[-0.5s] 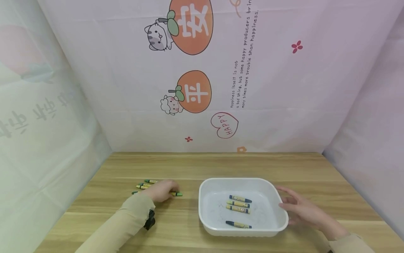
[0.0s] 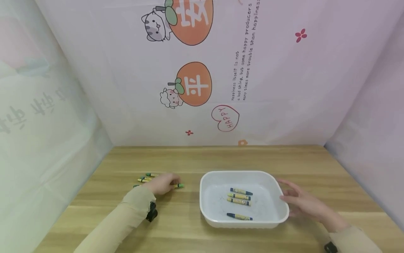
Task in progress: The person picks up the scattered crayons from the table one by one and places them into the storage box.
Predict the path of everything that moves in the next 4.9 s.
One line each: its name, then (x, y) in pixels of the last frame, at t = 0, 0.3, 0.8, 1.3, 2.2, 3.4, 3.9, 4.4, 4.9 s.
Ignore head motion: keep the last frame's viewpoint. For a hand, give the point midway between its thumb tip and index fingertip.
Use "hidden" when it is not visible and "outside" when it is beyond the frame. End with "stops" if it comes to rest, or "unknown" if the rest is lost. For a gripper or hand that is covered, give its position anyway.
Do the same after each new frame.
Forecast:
light green crayon: (174, 186) (175, 181) (181, 181) (207, 173) (239, 203) (239, 207) stops
left hand: (181, 187) (183, 182) (189, 181) (213, 174) (244, 205) (241, 193) (202, 188) (158, 186) (150, 188)

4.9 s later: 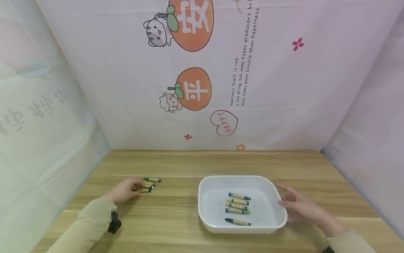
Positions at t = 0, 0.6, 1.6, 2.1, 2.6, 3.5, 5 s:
dark green crayon: (141, 190) (142, 194) (200, 172) (230, 188) (232, 196) stops
left hand: (148, 192) (149, 194) (207, 175) (237, 190) (241, 198) (236, 188) (152, 188)

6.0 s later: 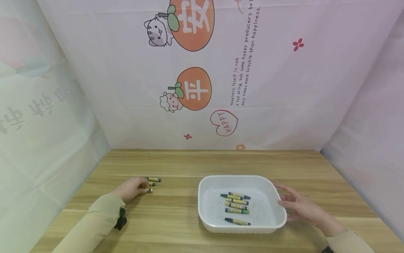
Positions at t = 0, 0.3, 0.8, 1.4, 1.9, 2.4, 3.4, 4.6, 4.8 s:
white crayon: (145, 190) (153, 186) (193, 178) (234, 196) (236, 210) (236, 215) stops
left hand: (152, 191) (160, 188) (201, 182) (241, 198) (244, 212) (243, 214) (207, 187) (152, 186) (151, 186)

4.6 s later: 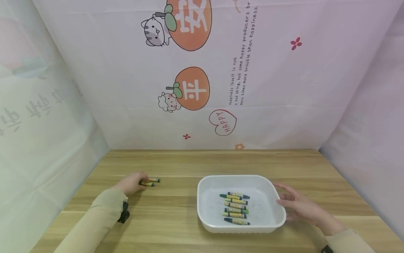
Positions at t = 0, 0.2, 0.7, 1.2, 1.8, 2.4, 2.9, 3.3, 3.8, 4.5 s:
green crayon: (147, 183) (147, 184) (152, 183) (188, 173) (254, 190) (260, 207) stops
left hand: (151, 186) (150, 187) (157, 184) (191, 176) (255, 192) (266, 199) (256, 191) (224, 186) (182, 181) (160, 179)

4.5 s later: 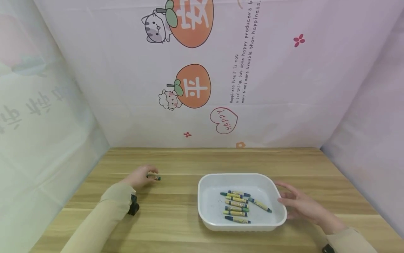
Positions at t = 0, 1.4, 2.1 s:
green crayon: (153, 177) (200, 176) (256, 195)
left hand: (161, 177) (207, 178) (262, 199)

